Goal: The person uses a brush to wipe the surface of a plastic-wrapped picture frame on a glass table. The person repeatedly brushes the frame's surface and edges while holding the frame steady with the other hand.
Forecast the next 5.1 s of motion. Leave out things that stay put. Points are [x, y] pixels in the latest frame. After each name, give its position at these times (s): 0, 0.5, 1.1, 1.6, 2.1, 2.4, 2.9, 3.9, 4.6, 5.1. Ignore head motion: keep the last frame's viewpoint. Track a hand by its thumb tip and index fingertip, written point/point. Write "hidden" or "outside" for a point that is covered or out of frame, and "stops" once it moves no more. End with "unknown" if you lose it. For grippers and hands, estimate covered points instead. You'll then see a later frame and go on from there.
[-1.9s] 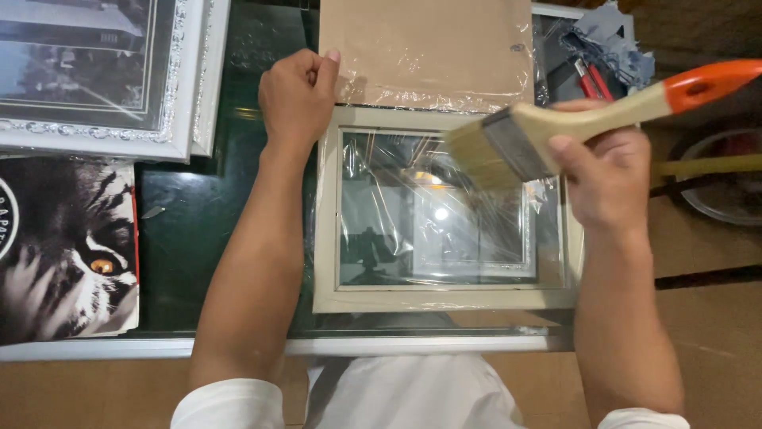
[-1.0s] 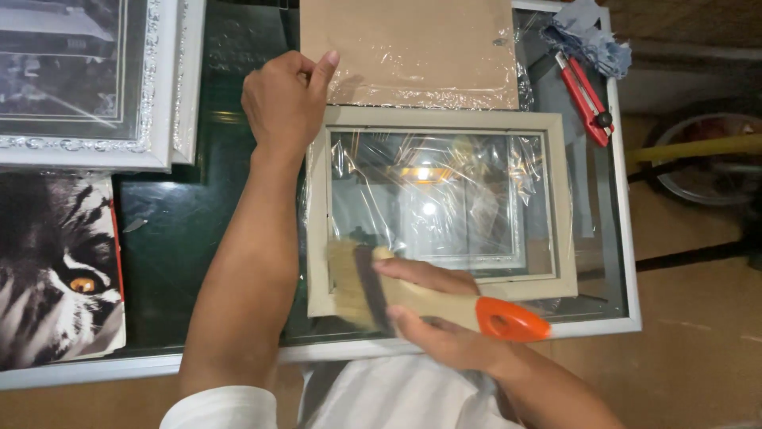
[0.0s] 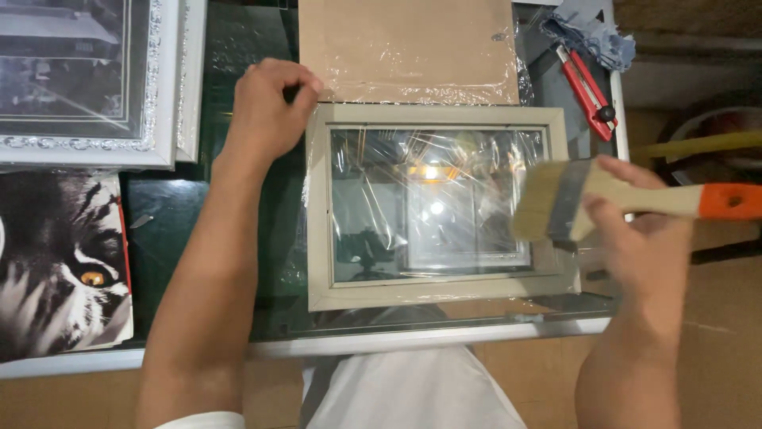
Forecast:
wide paintbrush with orange-tipped handle: [619, 198] [475, 115] [581, 187] [516, 140] [473, 174] [444, 302] [366, 258] [473, 221] [526, 176] [651, 169]
left hand: [310, 90]/[312, 87] [318, 118]/[319, 93] [323, 116]/[316, 95] [321, 115]/[311, 97] [310, 101]/[311, 83] [313, 109]/[313, 97] [306, 98]/[312, 94] [326, 113]/[316, 98] stops
right hand: [596, 206]/[607, 165] [455, 128]/[453, 80] [567, 195]/[555, 178] [494, 144]/[489, 119] [450, 181]/[441, 149] [449, 309]/[405, 287] [383, 264]/[337, 242] [443, 228]/[455, 183] [496, 179]/[504, 136] [635, 167]/[639, 141]

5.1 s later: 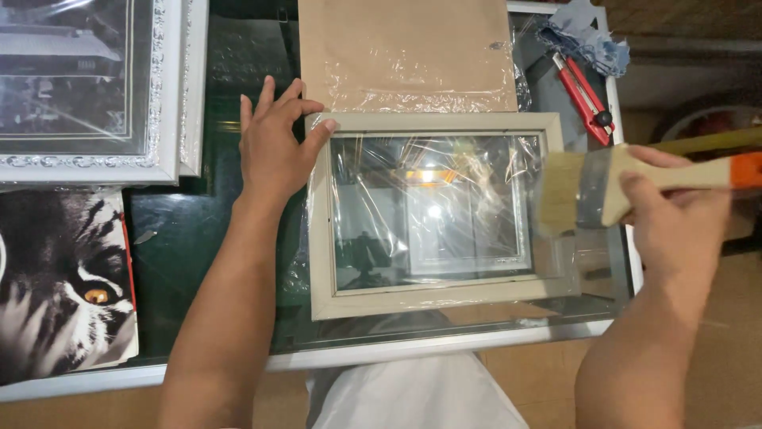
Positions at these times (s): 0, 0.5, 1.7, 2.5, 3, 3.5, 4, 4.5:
wide paintbrush with orange-tipped handle: [649, 181] [469, 115] [555, 164] [430, 303] [393, 172] [391, 183] [583, 167] [611, 255]
left hand: [331, 127]/[320, 114] [318, 117]/[312, 116] [329, 124]/[314, 117] [314, 116]/[305, 109] [314, 115]/[307, 114] [322, 137]/[315, 110] [323, 139]/[325, 104] [324, 136]/[328, 104]
right hand: [634, 179]/[637, 153] [449, 123]/[448, 87] [544, 180]/[532, 151] [425, 336]/[399, 321] [380, 177]/[381, 151] [383, 195]/[357, 176] [579, 183]/[568, 159] [628, 277]/[585, 252]

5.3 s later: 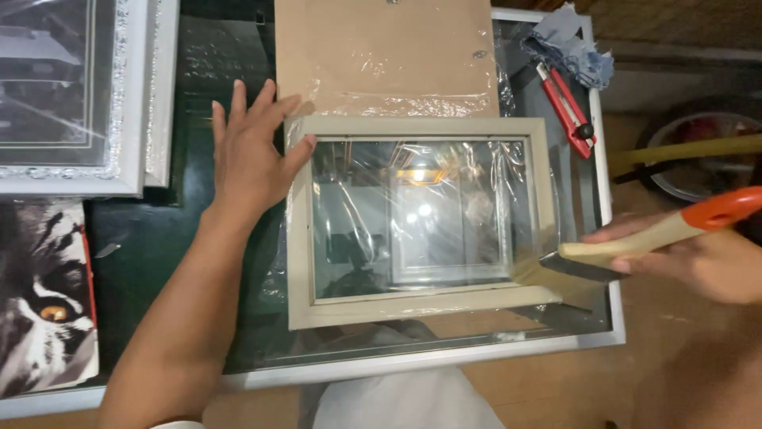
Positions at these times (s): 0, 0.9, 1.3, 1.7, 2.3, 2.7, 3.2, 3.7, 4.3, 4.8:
wide paintbrush with orange-tipped handle: [619, 247] [577, 281] [363, 172] [478, 281] [590, 263] [588, 240] [539, 212] [386, 172] [588, 162] [600, 152]
left hand: [310, 142]/[298, 101] [296, 128]/[285, 99] [292, 126]/[291, 119] [311, 142]/[297, 121] [312, 141]/[298, 121] [308, 138]/[297, 127] [305, 134]/[296, 124] [304, 140]/[303, 123] [303, 130]/[298, 122] [302, 132]/[297, 123]
right hand: [625, 266]/[593, 246] [552, 294]/[540, 284] [343, 179]/[343, 145] [466, 290]/[459, 258] [598, 258]/[582, 237] [586, 236]/[582, 211] [524, 212]/[527, 185] [361, 180]/[369, 137] [584, 164]/[580, 133] [584, 154]/[581, 126]

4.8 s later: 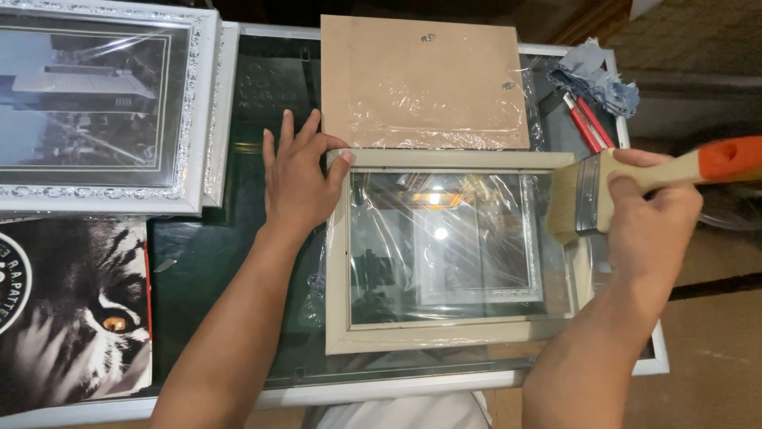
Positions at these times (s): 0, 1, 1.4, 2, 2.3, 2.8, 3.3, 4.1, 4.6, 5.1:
wide paintbrush with orange-tipped handle: [641, 181] [416, 310] [437, 236] [477, 218] [487, 341] [528, 251] [565, 203] [426, 301] [662, 275] [594, 261]
right hand: [624, 182]/[620, 156] [406, 335]/[373, 301] [415, 248]/[399, 219] [455, 238]/[444, 207] [481, 375]/[443, 345] [520, 271]/[496, 243] [550, 226]/[548, 189] [403, 301]/[399, 276] [659, 265]/[671, 246] [574, 253]/[576, 232]

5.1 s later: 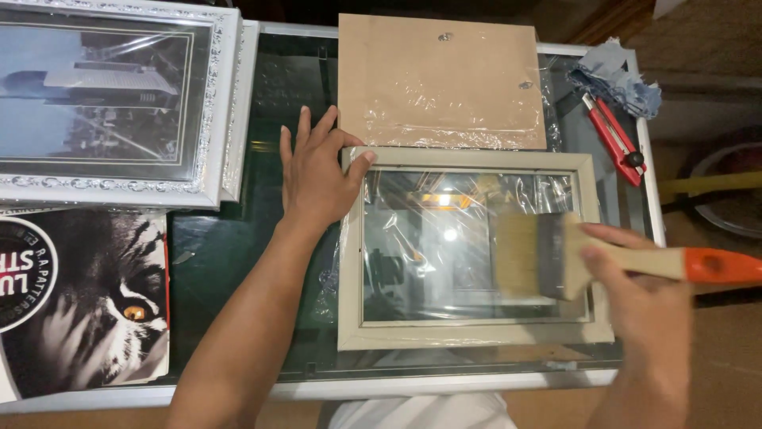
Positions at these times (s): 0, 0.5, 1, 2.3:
wide paintbrush with orange-tipped handle: [613, 259] [453, 227] [514, 183] [543, 199]
right hand: [592, 250]/[595, 229] [437, 230]/[435, 199] [487, 178]/[489, 152] [533, 215]/[528, 188]

